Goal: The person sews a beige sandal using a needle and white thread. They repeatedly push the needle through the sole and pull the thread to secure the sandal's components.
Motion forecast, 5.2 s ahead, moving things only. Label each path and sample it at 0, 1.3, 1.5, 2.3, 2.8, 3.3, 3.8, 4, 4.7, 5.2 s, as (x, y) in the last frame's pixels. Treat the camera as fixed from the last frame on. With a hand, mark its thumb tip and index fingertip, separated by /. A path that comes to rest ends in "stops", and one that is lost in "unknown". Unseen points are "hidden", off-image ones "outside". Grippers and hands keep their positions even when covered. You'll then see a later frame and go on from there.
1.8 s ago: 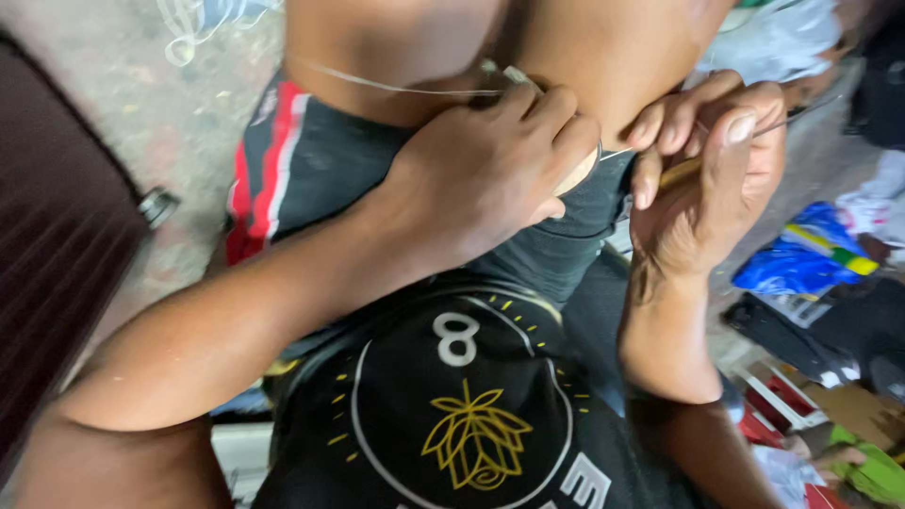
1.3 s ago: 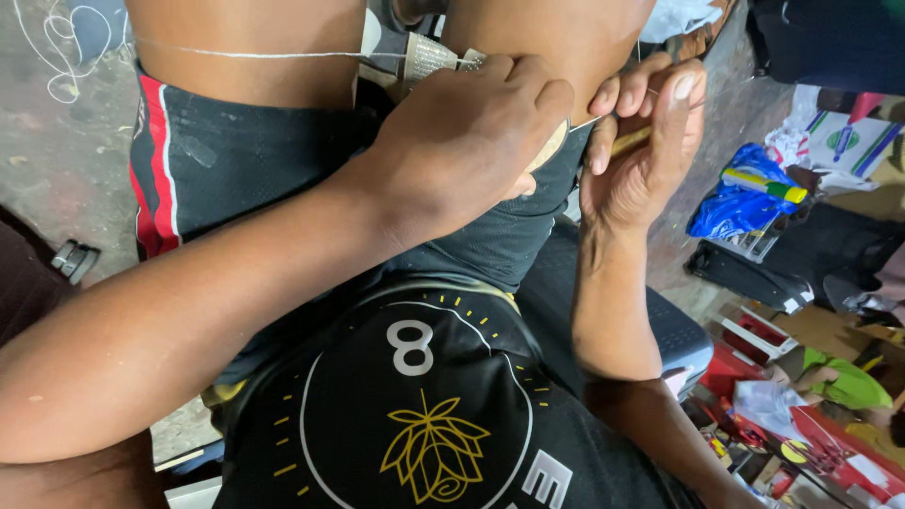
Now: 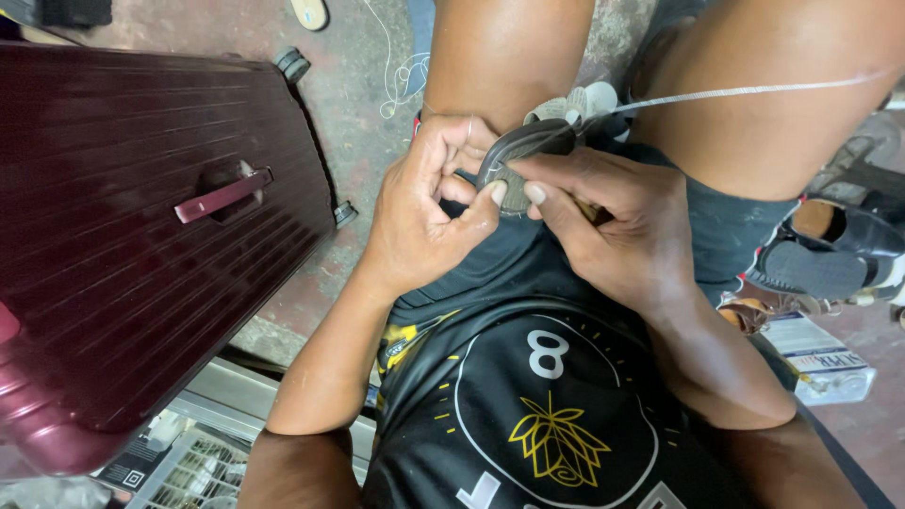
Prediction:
beige sandal: (532, 147) (643, 220) (645, 220) (642, 221) (620, 192) stops
yellow-handled sewing awl: (591, 211) (769, 222) (771, 228) (740, 234) (757, 224) (745, 228) (712, 239) (712, 240) hidden hidden
white thread: (679, 96) (532, 136) (535, 136) (534, 139) (514, 165) (603, 226) (602, 227) (611, 229) (633, 224) (664, 218)
left hand: (498, 186)/(486, 135) (658, 194)/(641, 179) (666, 194)/(641, 180) (663, 193)/(635, 181) (436, 142)/(439, 134) (558, 235)/(544, 228) (589, 198)/(598, 188) (598, 216)/(604, 204) (613, 213)/(608, 208) (626, 232)/(633, 183)
right hand: (537, 187)/(522, 160) (715, 215)/(705, 201) (718, 222)/(710, 205) (695, 230)/(697, 221) (706, 222)/(710, 222) (690, 225)/(690, 218) (665, 232)/(664, 221) (665, 233)/(667, 222) (647, 230)/(722, 249) (701, 232)/(772, 253)

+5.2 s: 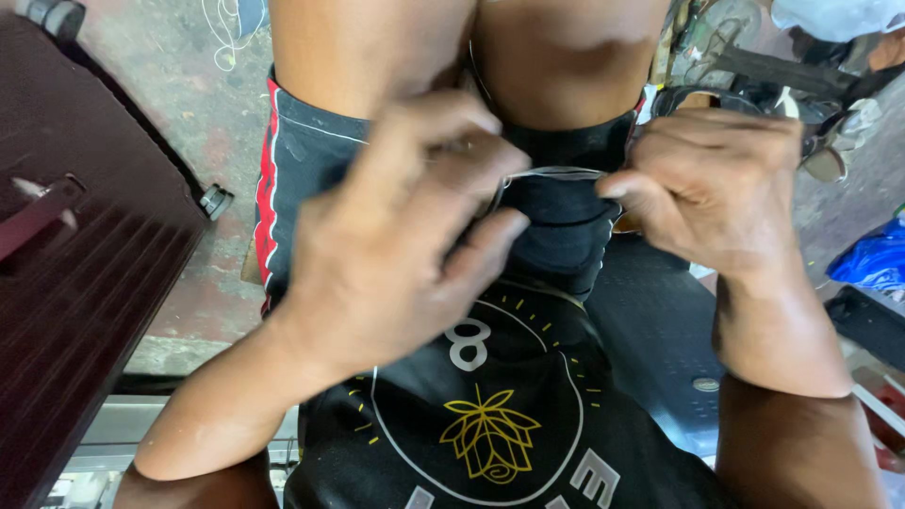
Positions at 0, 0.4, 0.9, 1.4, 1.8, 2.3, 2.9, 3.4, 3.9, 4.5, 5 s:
beige sandal: (472, 88) (472, 88) (472, 88) (472, 88) (472, 88) (472, 88) (483, 175) (467, 152) (449, 141) (470, 147) (455, 142)
yellow-handled sewing awl: hidden hidden (530, 203) (520, 216) (601, 237) (556, 197) (611, 170) (610, 184) (535, 190) (549, 187) (563, 176)
white thread: (554, 173) (370, 147) (451, 161) (445, 161) (517, 226) (547, 73) (540, 174) (530, 187) (492, 191) (441, 151) (500, 177)
left hand: (512, 208)/(508, 151) (534, 192)/(543, 175) (408, 158)/(419, 106) (393, 160)/(413, 112) (442, 184)/(471, 141) (522, 247)/(554, 120) (526, 245)/(526, 103) (423, 205)/(422, 166) (437, 187)/(411, 166) (349, 162)/(303, 96) (461, 168)/(411, 186)
right hand: (595, 175)/(666, 183) (552, 226)/(602, 188) (511, 202)/(522, 199) (493, 169)/(500, 164) (589, 283)/(572, 265) (513, 205)/(527, 185) (654, 167)/(664, 139) (553, 201)/(568, 135) (468, 204)/(492, 135) (480, 200)/(513, 116) (472, 236)/(523, 108)

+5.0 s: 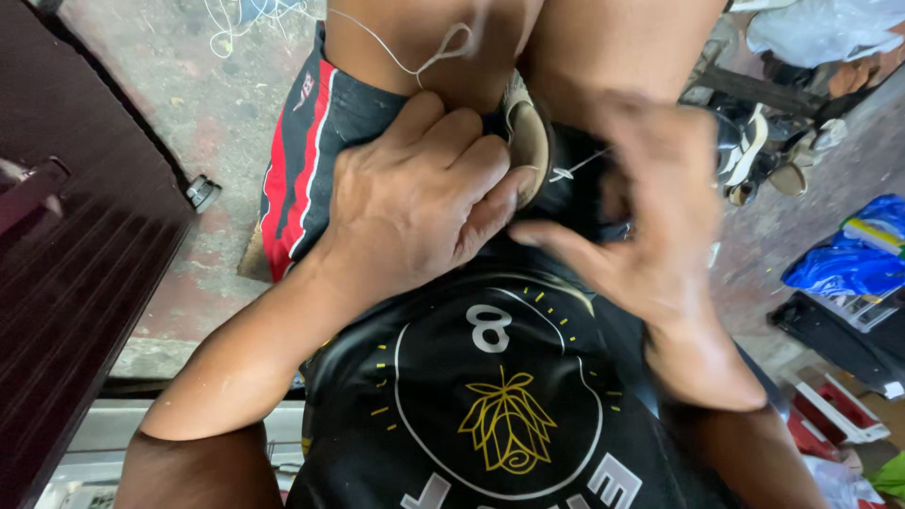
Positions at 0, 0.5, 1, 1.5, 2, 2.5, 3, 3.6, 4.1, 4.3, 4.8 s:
beige sandal: (526, 139) (529, 124) (550, 114) (567, 104) (575, 47) (622, 17) (576, 87) (568, 86) (606, 84) (606, 89) (600, 95)
yellow-handled sewing awl: (612, 175) (628, 164) (664, 162) (715, 160) (805, 190) (819, 180) (682, 204) (679, 206) (739, 182) (745, 168) (727, 162)
white thread: (566, 173) (566, 158) (469, 64) (478, 90) (708, 72) (724, 100) (673, 134) (658, 128) (722, 126) (432, 60) (423, 46)
left hand: (528, 163)/(480, 179) (493, 163)/(484, 155) (546, 161)/(498, 156) (593, 161)/(570, 118) (551, 105)/(539, 26) (581, 126)/(585, 61) (583, 191)/(575, 142) (573, 186)/(580, 135) (608, 162)/(606, 152) (625, 147)/(609, 129) (624, 134)/(589, 131)
right hand: (524, 229)/(601, 109) (543, 189)/(587, 121) (676, 146)/(663, 167) (767, 89)/(720, 123) outside/(836, 143) outside/(858, 119) (636, 190)/(630, 157) (615, 188)/(599, 161) (700, 172)/(663, 155) (683, 169)/(662, 154) (668, 162)/(656, 145)

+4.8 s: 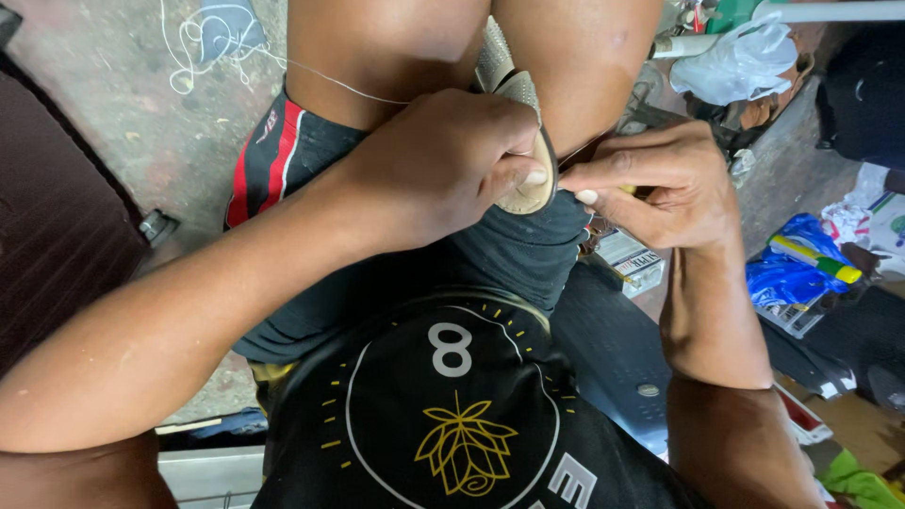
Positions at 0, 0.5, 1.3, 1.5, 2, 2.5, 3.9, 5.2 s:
beige sandal: (523, 134) (524, 136) (518, 132) (503, 131) (503, 131) (503, 131) (509, 128) (494, 96)
yellow-handled sewing awl: (626, 188) (617, 193) (600, 176) (606, 174) (609, 177) (545, 191) hidden hidden
white thread: (368, 95) (365, 93) (343, 92) (412, 145) (481, 199) (513, 196) (505, 189) (592, 176)
left hand: (539, 167)/(512, 164) (532, 163)/(512, 150) (504, 159)/(483, 154) (265, 116)/(292, 105) (444, 211)/(428, 216) (490, 185)/(504, 156) (515, 198)/(501, 179) (574, 198)/(592, 161)
right hand: (582, 189)/(571, 175) (576, 183)/(565, 171) (556, 182)/(565, 179) (563, 179)/(567, 176) (560, 182)/(562, 175) (553, 191)/(554, 180) (525, 184)/(587, 199) (587, 193)/(621, 196)

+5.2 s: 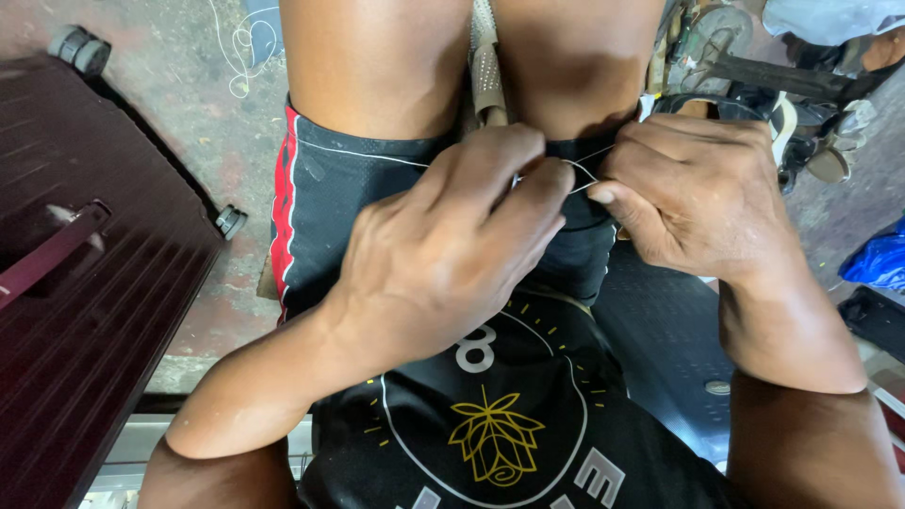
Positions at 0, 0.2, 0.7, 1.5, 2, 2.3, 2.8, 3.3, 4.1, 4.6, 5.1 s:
beige sandal: (486, 88) (486, 88) (486, 88) (485, 78) (496, 134) (489, 140) (478, 114) (459, 116) (478, 119) (478, 119) (489, 120)
yellow-handled sewing awl: hidden hidden (685, 208) (677, 176) (673, 160) (592, 194) (614, 214) (518, 191) (571, 223) (557, 210) (682, 186)
white thread: (583, 173) (372, 158) (584, 206) (556, 143) (573, 127) (543, 144) (541, 189) (496, 192) (506, 200) (484, 175) (570, 187)
left hand: (549, 204)/(555, 165) (539, 202)/(557, 168) (531, 192)/(576, 144) (542, 237)/(568, 95) (553, 227)/(541, 79) (549, 224)/(528, 86) (421, 207)/(425, 146) (421, 201)/(401, 188) (450, 200)/(429, 171) (457, 184)/(419, 205) (502, 201)/(462, 192)
right hand: (591, 187)/(634, 188) (552, 198)/(582, 190) (593, 232)/(612, 214) (789, 47)/(789, 42) (721, 138)/(673, 135) (588, 195)/(591, 148) (545, 254)/(592, 134) (454, 211)/(471, 122) (521, 266)/(573, 109) (468, 219)/(487, 133) (637, 204)/(630, 199)

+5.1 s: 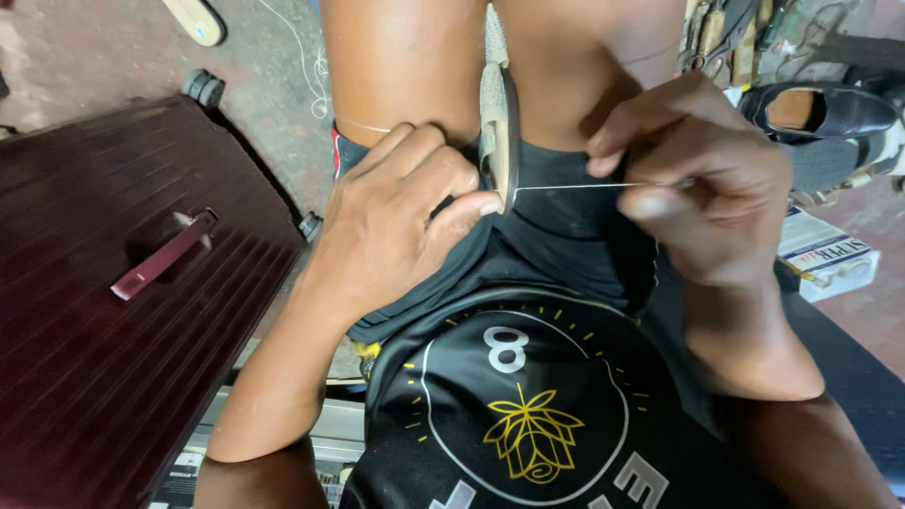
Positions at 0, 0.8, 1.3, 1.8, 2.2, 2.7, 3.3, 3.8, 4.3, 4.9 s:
beige sandal: (496, 124) (500, 112) (471, 119) (462, 118) (463, 119) (486, 135) (485, 128) (477, 127) (459, 151) (459, 151)
yellow-handled sewing awl: (684, 182) (630, 164) (575, 211) (555, 211) (568, 212) (633, 168) (618, 172) (591, 184) (610, 174) (616, 168)
white thread: (566, 187) (539, 164) (517, 148) (513, 141) (514, 140) (542, 135) (532, 133) (517, 143) (408, 195) (424, 205)
left hand: (500, 202)/(460, 194) (529, 211)/(479, 165) (463, 201)/(448, 161) (459, 207)/(446, 164) (469, 206)/(454, 165) (489, 173)/(480, 154) (495, 160)/(493, 157) (491, 160)/(484, 161) (338, 157)/(352, 145) (396, 214)/(394, 218)
right hand: (631, 202)/(634, 198) (693, 123)/(614, 137) (530, 201)/(515, 168) (503, 199)/(475, 168) (519, 199)/(484, 174) (598, 172)/(559, 162) (576, 171)/(559, 162) (551, 177)/(550, 172) (565, 174)/(571, 175) (577, 176)/(574, 168)

